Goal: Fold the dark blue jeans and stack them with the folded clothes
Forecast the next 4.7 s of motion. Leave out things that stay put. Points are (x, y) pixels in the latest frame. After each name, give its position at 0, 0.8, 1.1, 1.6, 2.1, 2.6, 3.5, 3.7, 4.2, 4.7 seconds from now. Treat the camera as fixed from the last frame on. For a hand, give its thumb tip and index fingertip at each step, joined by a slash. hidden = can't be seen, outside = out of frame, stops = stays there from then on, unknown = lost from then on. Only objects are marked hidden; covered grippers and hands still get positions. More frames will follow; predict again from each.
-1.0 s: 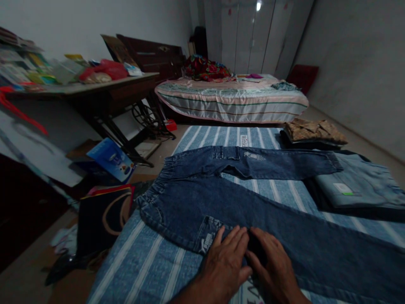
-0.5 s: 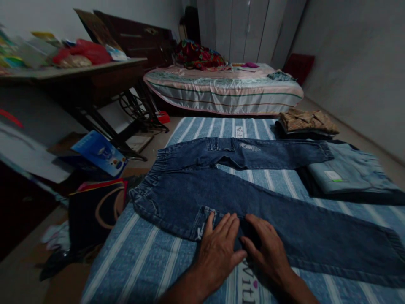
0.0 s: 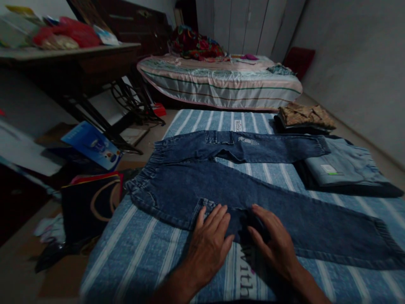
left hand: (231, 234)/(233, 217) (231, 234)/(233, 212) (203, 214)/(209, 201) (213, 215)/(220, 203) (225, 223)/(223, 203) (227, 212)/(220, 192) (189, 195)/(180, 180) (191, 194)/(180, 180) (188, 192)/(180, 179) (187, 179)/(185, 169)
right hand: (252, 229)/(250, 212) (244, 237)/(238, 221) (264, 226)/(261, 208) (249, 230)/(240, 218) (229, 244)/(228, 218) (228, 244)/(226, 218) (187, 203)/(187, 183) (198, 190)/(199, 173) (188, 188)/(187, 173) (189, 187)/(189, 170)

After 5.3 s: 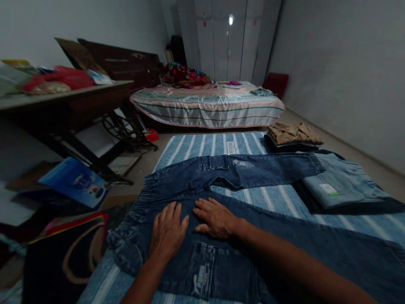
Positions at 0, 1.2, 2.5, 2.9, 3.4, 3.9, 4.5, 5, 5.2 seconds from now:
left hand: (185, 216)/(180, 205) (185, 216)/(177, 203) (235, 212)/(233, 201) (244, 219)/(243, 202) (245, 221)/(243, 202) (245, 220)/(242, 202) (247, 221)/(243, 202) (267, 209)/(260, 195) (266, 207)/(258, 192)
right hand: (196, 230)/(193, 209) (239, 224)/(234, 208) (251, 233)/(245, 214) (250, 232)/(244, 214) (258, 237)/(255, 215) (264, 239)/(260, 217) (280, 242)/(274, 219) stops

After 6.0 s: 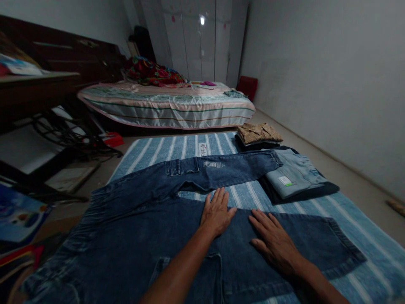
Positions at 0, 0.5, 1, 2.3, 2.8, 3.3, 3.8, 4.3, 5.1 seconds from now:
right hand: (253, 241)/(248, 219) (264, 233)/(259, 213) (278, 235)/(274, 216) (314, 218)/(313, 208) (316, 214)/(315, 210) (315, 214)/(315, 213) (314, 214)/(316, 213) (314, 214)/(315, 214) (286, 229)/(285, 213)

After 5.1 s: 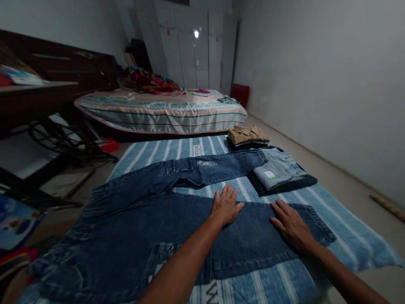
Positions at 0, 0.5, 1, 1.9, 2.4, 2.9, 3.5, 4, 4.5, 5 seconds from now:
dark blue jeans: (184, 203) (184, 203) (184, 203) (184, 203) (184, 203) (175, 205) (168, 197) stops
left hand: (243, 203)/(236, 190) (246, 207)/(238, 195) (197, 202)/(197, 209) (172, 198)/(173, 197) (147, 174)/(151, 176) (140, 176)/(139, 177) (129, 167)/(128, 172) (134, 174)/(133, 177) stops

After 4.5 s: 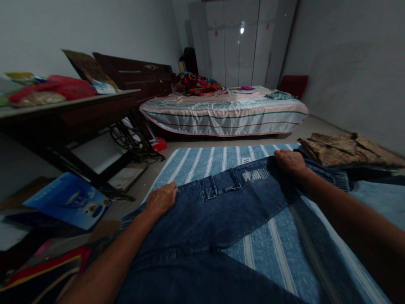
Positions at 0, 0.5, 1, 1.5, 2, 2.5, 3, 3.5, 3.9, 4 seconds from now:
dark blue jeans: (220, 258) (221, 258) (223, 263) stops
left hand: (176, 191)/(175, 193) (176, 189)/(174, 192) (175, 193)/(173, 191) (172, 196)/(171, 199) (208, 212)/(205, 197) (214, 217)/(201, 193) (232, 229)/(227, 201) (241, 205)/(241, 197) (250, 182)/(249, 176) (250, 183)/(249, 177)
right hand: (279, 158)/(277, 159) (276, 157)/(275, 159) (227, 246)/(222, 246) (234, 250)/(230, 260) (237, 254)/(233, 261) (230, 245)/(226, 220) (247, 220)/(244, 205) (249, 202)/(248, 190) (247, 205)/(248, 189) (253, 201)/(254, 187)

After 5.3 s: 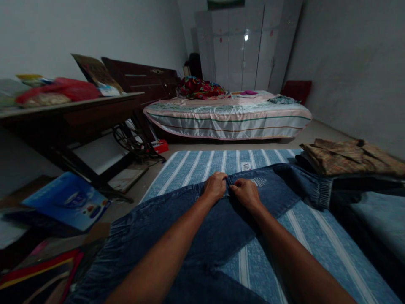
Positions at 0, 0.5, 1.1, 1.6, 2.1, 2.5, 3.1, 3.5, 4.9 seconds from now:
right hand: (232, 185)/(233, 188) (235, 187)/(232, 189) (236, 187)/(234, 191) (235, 187)/(233, 190) (234, 187)/(231, 186) (235, 189)/(230, 187) (235, 187)/(232, 192) (236, 187)/(233, 191) (239, 191)/(235, 193)

